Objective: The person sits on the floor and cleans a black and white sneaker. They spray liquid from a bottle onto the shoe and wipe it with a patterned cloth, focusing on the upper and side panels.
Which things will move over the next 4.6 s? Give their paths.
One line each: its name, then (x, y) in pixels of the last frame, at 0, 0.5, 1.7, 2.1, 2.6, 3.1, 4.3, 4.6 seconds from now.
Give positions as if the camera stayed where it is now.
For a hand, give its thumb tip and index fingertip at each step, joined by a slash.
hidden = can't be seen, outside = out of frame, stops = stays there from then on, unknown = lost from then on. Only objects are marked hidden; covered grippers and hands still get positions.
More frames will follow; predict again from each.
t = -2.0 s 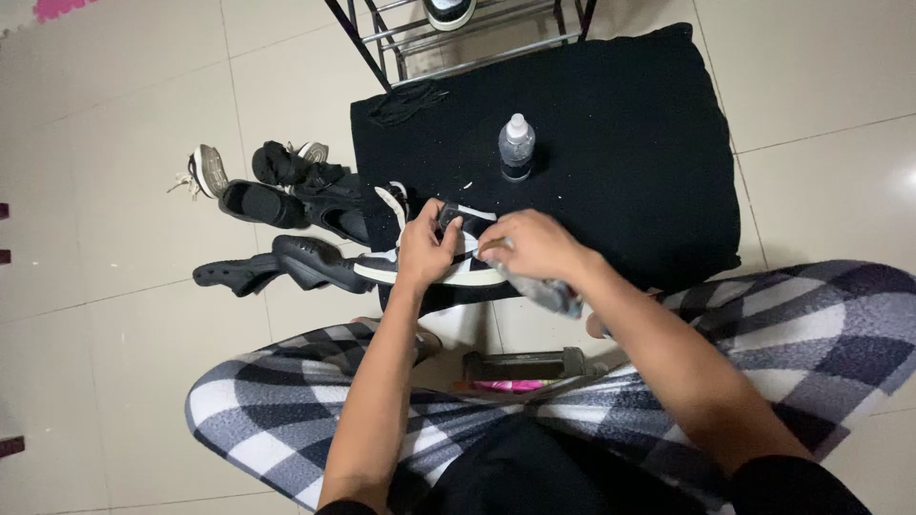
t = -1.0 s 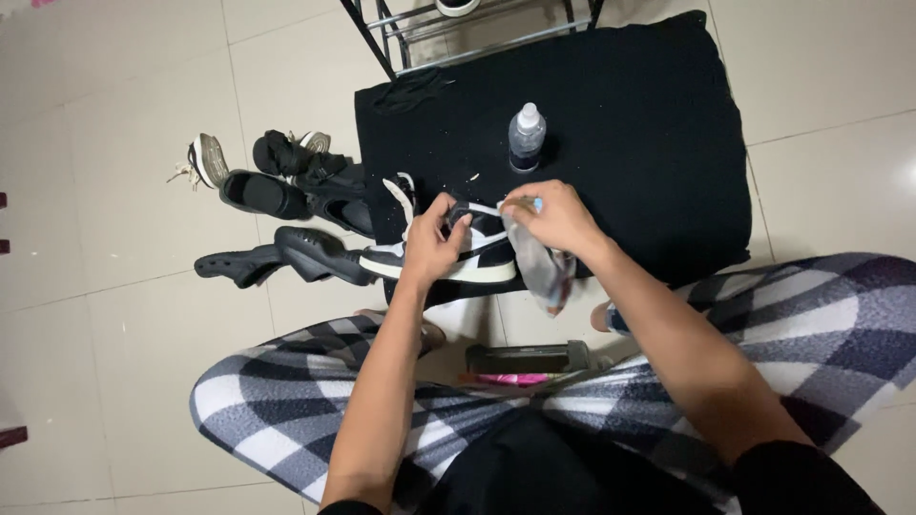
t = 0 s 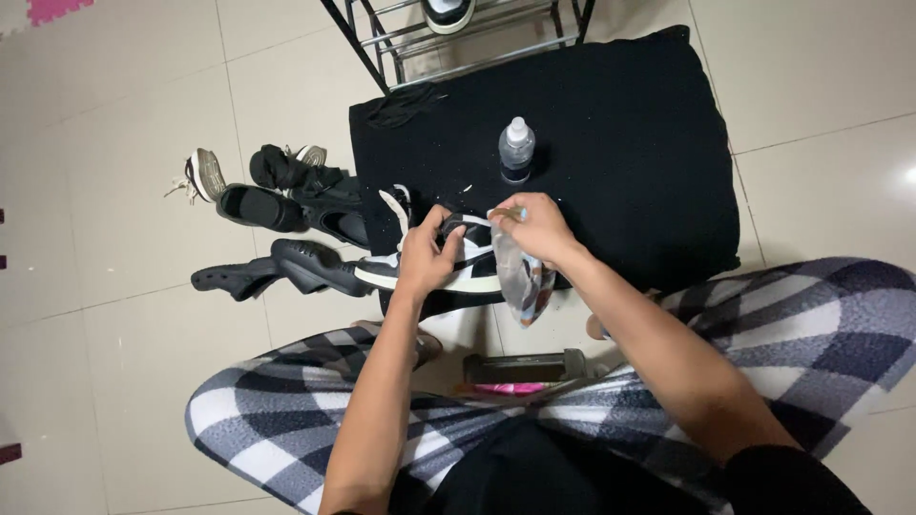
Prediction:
clear spray bottle: (517, 150) (517, 150) (517, 150) (517, 150) (517, 150) (517, 150) (517, 150) (535, 169)
multicolored patterned cloth: (522, 276) (519, 282) (520, 298) (519, 294) (542, 287) (515, 295) (520, 287) (520, 287)
left hand: (462, 229)/(452, 228) (462, 227)/(452, 227) (463, 229)/(453, 227) (461, 229)/(451, 227) (461, 227)/(451, 226) (463, 226)/(453, 225) (448, 210)/(450, 195) (449, 213)/(444, 198)
right hand: (496, 219)/(493, 217) (497, 220)/(499, 211) (503, 237)/(504, 232) (503, 235)/(504, 226) (513, 242)/(506, 236) (504, 239)/(498, 234) (532, 115)/(530, 106) (563, 104)/(531, 136)

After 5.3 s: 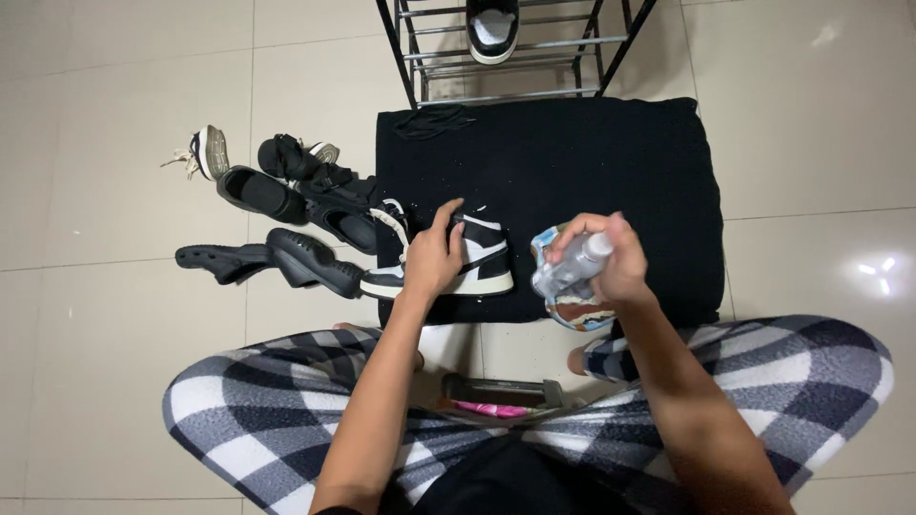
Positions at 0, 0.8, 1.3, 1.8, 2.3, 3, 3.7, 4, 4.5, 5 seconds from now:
clear spray bottle: (572, 266) (565, 274) (534, 297) (530, 302) (528, 302) (531, 295) (529, 297) (528, 303) stops
right hand: (616, 212)/(558, 250) (647, 217)/(558, 263) (532, 228)/(514, 276) (517, 232)/(512, 279) (512, 239)/(512, 286) (535, 227)/(518, 258) (539, 234)/(520, 263) (527, 239)/(514, 271) (515, 245)/(509, 287) (518, 245)/(508, 289)

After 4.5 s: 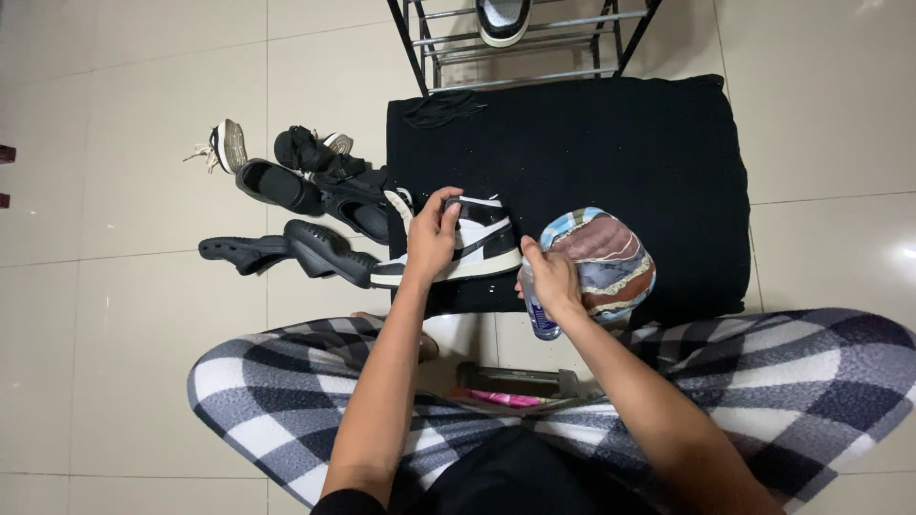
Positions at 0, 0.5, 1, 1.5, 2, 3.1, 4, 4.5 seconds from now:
clear spray bottle: (537, 299) (533, 297) (531, 305) (552, 258) (563, 181) stops
multicolored patterned cloth: (601, 265) (601, 265) (601, 265) (601, 265) (601, 265) (597, 234) (598, 259) (592, 257)
left hand: (457, 205)/(460, 192) (459, 207)/(463, 193) (452, 202)/(454, 189) (452, 201)/(455, 189) (470, 206)/(475, 195) (482, 210)/(488, 199) (474, 214)/(482, 208) (482, 216)/(485, 207)
right hand: (526, 236)/(521, 278) (529, 235)/(519, 280) (522, 243)/(516, 289) (593, 204)/(548, 216) (532, 223)/(576, 165) (506, 235)/(494, 222) (527, 243)/(508, 231) (517, 252)/(495, 237)

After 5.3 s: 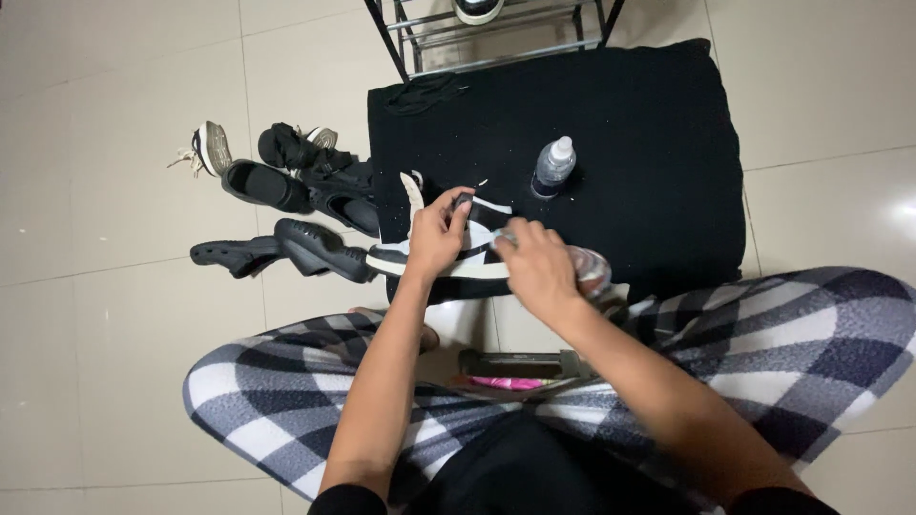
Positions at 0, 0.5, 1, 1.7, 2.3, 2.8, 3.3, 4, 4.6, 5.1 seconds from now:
multicolored patterned cloth: (585, 270) (577, 269) (579, 261) (576, 253) (576, 273) (586, 275) (557, 288) (530, 320) (564, 277) (565, 269)
right hand: (513, 261)/(498, 245) (504, 255)/(491, 239) (510, 242)/(497, 229) (506, 231)/(490, 225) (506, 252)/(490, 241) (514, 260)/(497, 255) (488, 275)/(482, 269) (492, 257)/(490, 237) (491, 264)/(488, 255) (500, 233)/(496, 227)

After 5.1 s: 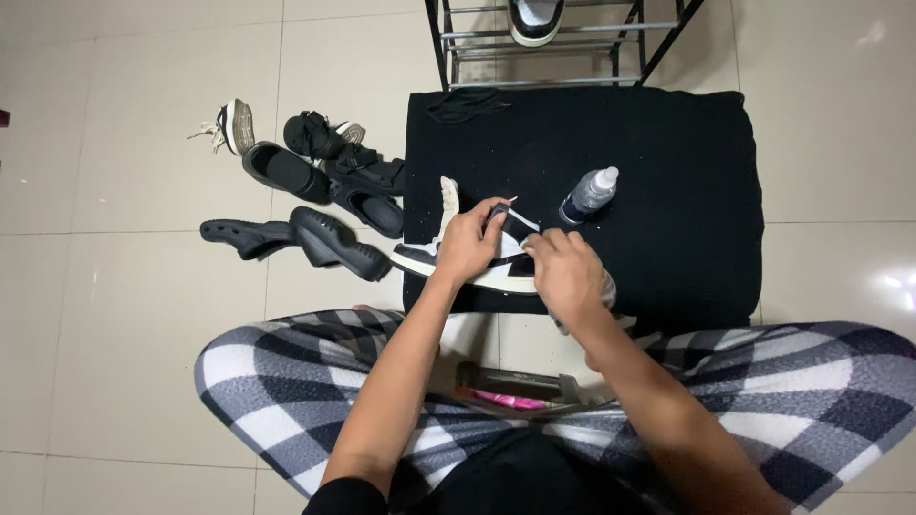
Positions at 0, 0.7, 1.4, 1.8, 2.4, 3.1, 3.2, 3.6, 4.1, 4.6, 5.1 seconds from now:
black and white high-top sneaker: (490, 259) (490, 259) (493, 257) (492, 258) (487, 250) (490, 248) (490, 248) (485, 244) (483, 242) stops
clear spray bottle: (588, 195) (588, 195) (588, 195) (588, 195) (588, 195) (592, 198) (597, 200) (590, 240) (562, 295) (546, 311) (542, 309)
left hand: (502, 217)/(504, 204) (502, 216)/(506, 201) (506, 218)/(510, 204) (507, 217)/(510, 203) (493, 208)/(497, 196) (492, 205)/(487, 211) (491, 205)/(487, 213) (488, 203)/(483, 202) (484, 199)/(482, 199) (483, 190)/(485, 194) (486, 192)/(486, 195)
right hand: (530, 248)/(527, 242) (518, 264)/(517, 249) (519, 294)/(512, 274) (514, 288)/(513, 270) (566, 251)/(569, 242) (612, 167)/(590, 171) (644, 158)/(605, 167) (673, 170)/(592, 211) (550, 217)/(537, 266) (525, 244)/(525, 292) (529, 241)/(524, 290)

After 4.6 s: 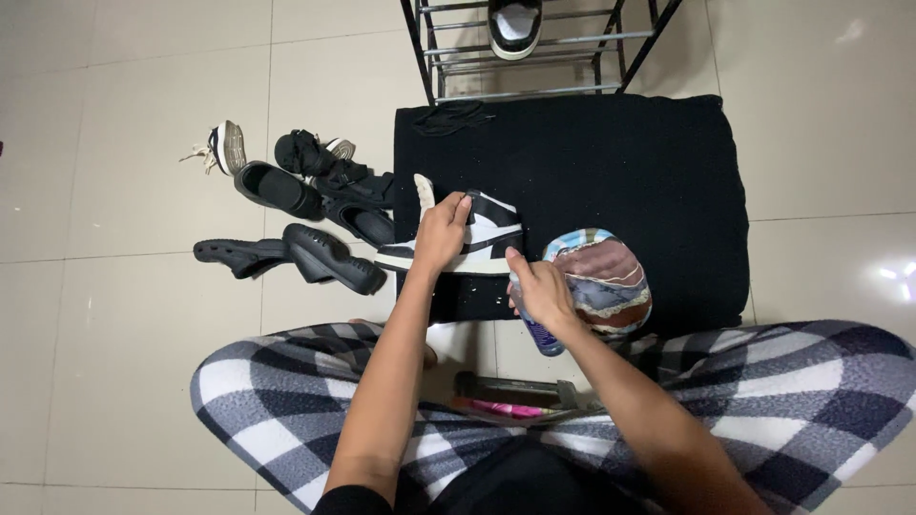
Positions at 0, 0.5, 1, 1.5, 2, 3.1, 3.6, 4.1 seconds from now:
clear spray bottle: (534, 313) (530, 311) (530, 317) (533, 324) (532, 312) (528, 302) (530, 296) (531, 285)
right hand: (510, 248)/(513, 295) (514, 245)/(511, 293) (513, 250)/(512, 294) (511, 259)/(511, 301) (522, 246)/(516, 288) (528, 236)/(513, 279) (535, 228)/(516, 271) (545, 225)/(522, 254)

